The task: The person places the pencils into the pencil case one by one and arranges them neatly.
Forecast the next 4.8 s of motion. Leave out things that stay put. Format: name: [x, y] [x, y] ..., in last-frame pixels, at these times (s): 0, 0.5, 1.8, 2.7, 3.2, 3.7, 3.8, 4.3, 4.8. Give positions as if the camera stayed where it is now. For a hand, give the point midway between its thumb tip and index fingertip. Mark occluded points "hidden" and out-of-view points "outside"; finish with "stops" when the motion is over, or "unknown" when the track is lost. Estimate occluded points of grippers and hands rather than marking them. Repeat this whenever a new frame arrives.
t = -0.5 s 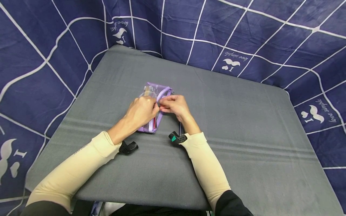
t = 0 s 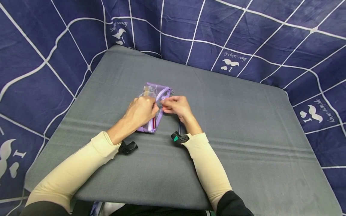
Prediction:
blue pencil: [180, 117] [180, 117] [180, 117] [180, 117] [181, 117] [180, 116] [179, 116] [173, 116] [166, 114]
right hand: [159, 102] [165, 103] [178, 106] [178, 112] [179, 112] [179, 111] [178, 111] [172, 110] [165, 108]

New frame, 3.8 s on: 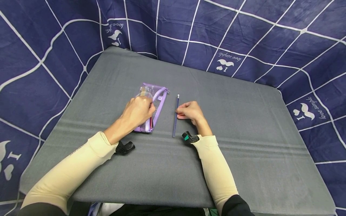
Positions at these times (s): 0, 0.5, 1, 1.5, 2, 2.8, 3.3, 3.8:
blue pencil: [176, 115] [169, 115] [163, 113] [159, 111] [156, 110] hidden hidden hidden
right hand: [175, 111] [168, 110] [161, 108] [159, 105] [156, 102] [152, 100] [150, 101] [156, 100]

